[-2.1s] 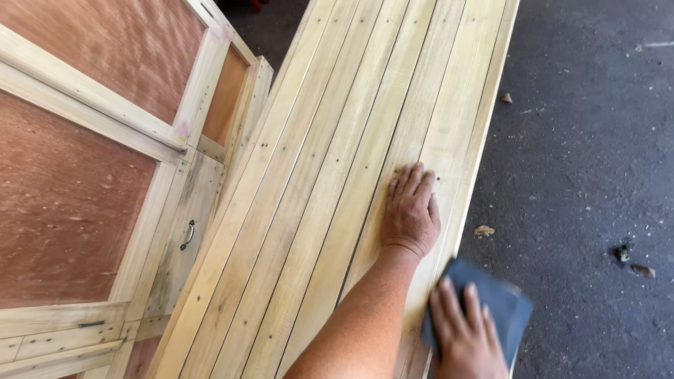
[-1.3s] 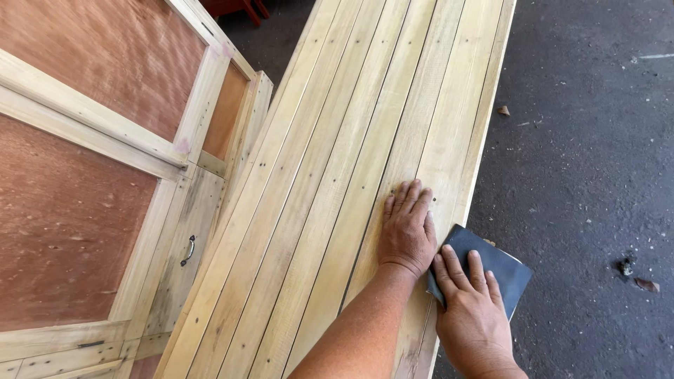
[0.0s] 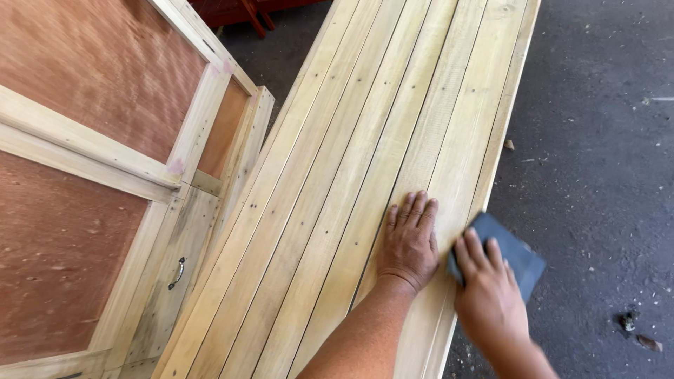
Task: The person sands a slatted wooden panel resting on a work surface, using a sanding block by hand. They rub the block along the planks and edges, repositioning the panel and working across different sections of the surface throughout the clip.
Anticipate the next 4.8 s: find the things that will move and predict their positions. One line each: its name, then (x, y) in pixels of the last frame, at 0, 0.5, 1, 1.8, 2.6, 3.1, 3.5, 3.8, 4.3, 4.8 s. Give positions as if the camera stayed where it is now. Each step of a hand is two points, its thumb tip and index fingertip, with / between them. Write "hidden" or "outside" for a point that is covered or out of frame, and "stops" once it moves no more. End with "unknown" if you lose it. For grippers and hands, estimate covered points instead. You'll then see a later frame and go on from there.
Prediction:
dark gray sandpaper block: (497, 260) (496, 217) (491, 191) (490, 236) (488, 171) (479, 175) (483, 162) (485, 201) (490, 202) (478, 238)
left hand: (431, 228)/(432, 199) (433, 212)/(433, 183) (426, 201)/(426, 171) (438, 185)/(436, 153) (445, 178)/(439, 146) (440, 177)/(437, 144) (439, 173)/(437, 140) stops
right hand: (470, 280)/(461, 232) (472, 239)/(463, 198) (469, 215)/(458, 176) (462, 256)/(457, 213) (455, 189)/(478, 155) (457, 202)/(478, 168) (462, 190)/(486, 159) (475, 197)/(498, 170) (490, 190)/(478, 192) (477, 237)/(457, 237)

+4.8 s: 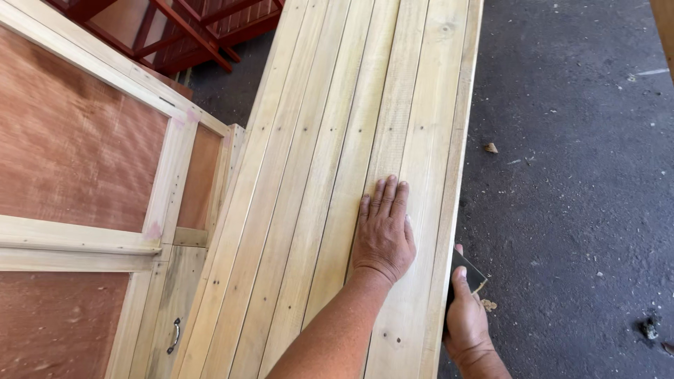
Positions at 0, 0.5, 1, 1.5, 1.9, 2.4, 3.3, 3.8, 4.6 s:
dark gray sandpaper block: (464, 279) (462, 271) (465, 267) (452, 230) (452, 203) (457, 190) (456, 151) (457, 137) (471, 194)
left hand: (405, 219)/(400, 182) (404, 222)/(399, 185) (405, 225)/(400, 186) (409, 223)/(404, 184) (414, 207)/(410, 170) (411, 198)/(412, 164) (414, 180)/(412, 146) (416, 175)/(411, 141) (426, 170)/(422, 133)
right hand: (461, 280)/(444, 276) (457, 274)/(437, 275) (460, 265)/(462, 246) (437, 262)/(452, 226) (438, 237)/(454, 203) (438, 237)/(443, 196) (440, 191)/(447, 151) (439, 172)/(448, 138) (462, 187)/(475, 169)

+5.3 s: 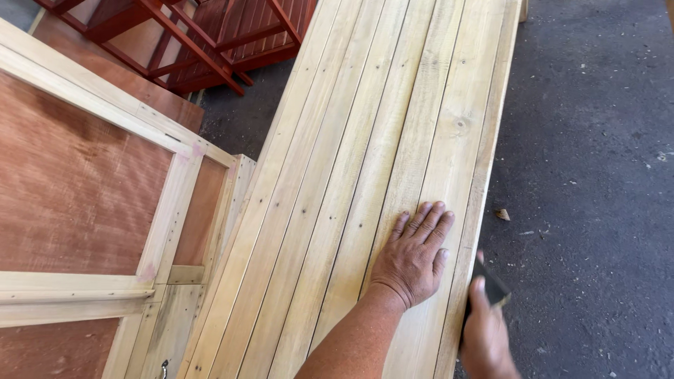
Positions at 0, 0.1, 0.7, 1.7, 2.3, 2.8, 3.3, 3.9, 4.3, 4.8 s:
dark gray sandpaper block: (485, 288) (483, 331) (486, 291) (486, 279) outside outside (451, 371) (460, 292) (457, 319) (479, 220)
left hand: (444, 252)/(449, 212) (444, 248)/(449, 210) (444, 251)/(449, 212) (443, 251)/(448, 212) (439, 244)/(446, 208) (437, 238)/(424, 197) (436, 236)/(424, 198) (434, 240)/(425, 203) (431, 231)/(426, 194) (438, 207)/(435, 174)
right hand: (481, 282)/(476, 270) (472, 310)/(477, 286) (480, 280)/(475, 289) (479, 265)/(459, 266) (461, 357)/(465, 330) (457, 370)/(457, 337) outside/(455, 345) (441, 354)/(447, 306) (434, 350)/(442, 311) (462, 249)/(473, 212)

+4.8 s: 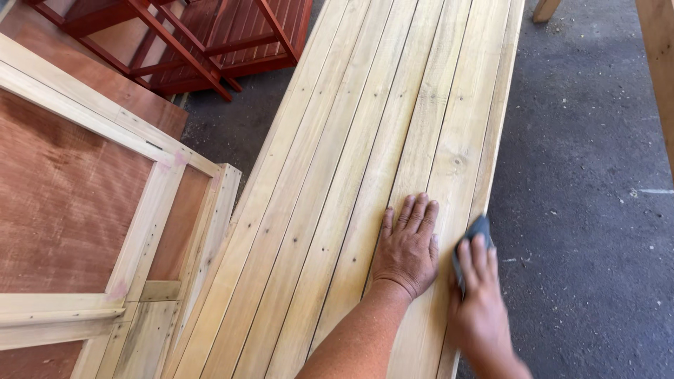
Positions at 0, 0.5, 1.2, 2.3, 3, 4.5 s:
dark gray sandpaper block: (474, 251) (486, 212) (500, 251) (508, 204) (485, 295) (473, 228)
left hand: (435, 236)/(432, 202) (442, 220)/(440, 187) (442, 208)/(441, 175) (440, 204)/(438, 173) (444, 204)/(440, 172) (446, 190)/(443, 158)
right hand: (455, 278)/(467, 242) (473, 248)/(477, 211) (488, 281)/(467, 229) (493, 239)/(469, 195) (471, 318)/(450, 263) (457, 243)/(486, 212)

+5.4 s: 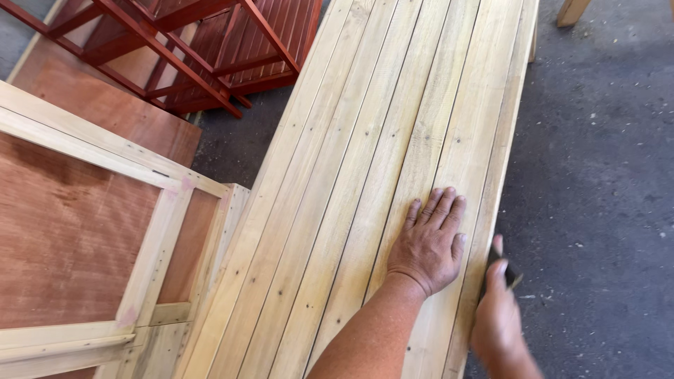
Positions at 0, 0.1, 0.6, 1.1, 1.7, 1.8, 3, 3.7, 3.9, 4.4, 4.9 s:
dark gray sandpaper block: (499, 272) (502, 253) (501, 273) (492, 322) (489, 353) (497, 294) (491, 238) (520, 158) (507, 196) (455, 153) (427, 128)
left hand: (462, 235)/(460, 196) (460, 235)/(458, 195) (461, 234)/(459, 194) (461, 234)/(462, 194) (462, 232)/(461, 194) (461, 232)/(461, 193) (455, 210)/(458, 173) (463, 203)/(460, 167) (452, 194)/(432, 164) (433, 191)/(410, 162) (391, 236)/(366, 211)
right hand: (499, 258)/(491, 241) (504, 245)/(492, 235) (498, 270)/(490, 249) (488, 312)/(484, 294) (477, 329)/(483, 303) (491, 292)/(483, 275) (471, 265)/(486, 231) (477, 196)/(487, 158) (469, 228)/(463, 185) (452, 186)/(416, 161) (423, 171)/(392, 146)

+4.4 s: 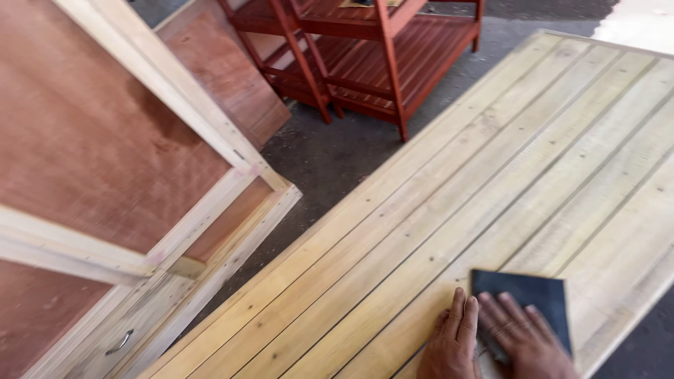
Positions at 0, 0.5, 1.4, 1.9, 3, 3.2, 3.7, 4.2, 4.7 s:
dark gray sandpaper block: (521, 314) (505, 282) outside outside outside outside outside outside outside
left hand: (476, 344)/(468, 299) (409, 360)/(398, 318) outside/(316, 358) outside outside outside outside outside outside
right hand: (498, 342)/(474, 294) (476, 315)/(458, 276) (359, 339)/(348, 346) (381, 345)/(385, 305) (351, 372)/(342, 327) (372, 346)/(374, 307) (370, 347)/(372, 308) (339, 375)/(338, 336) outside/(326, 349)

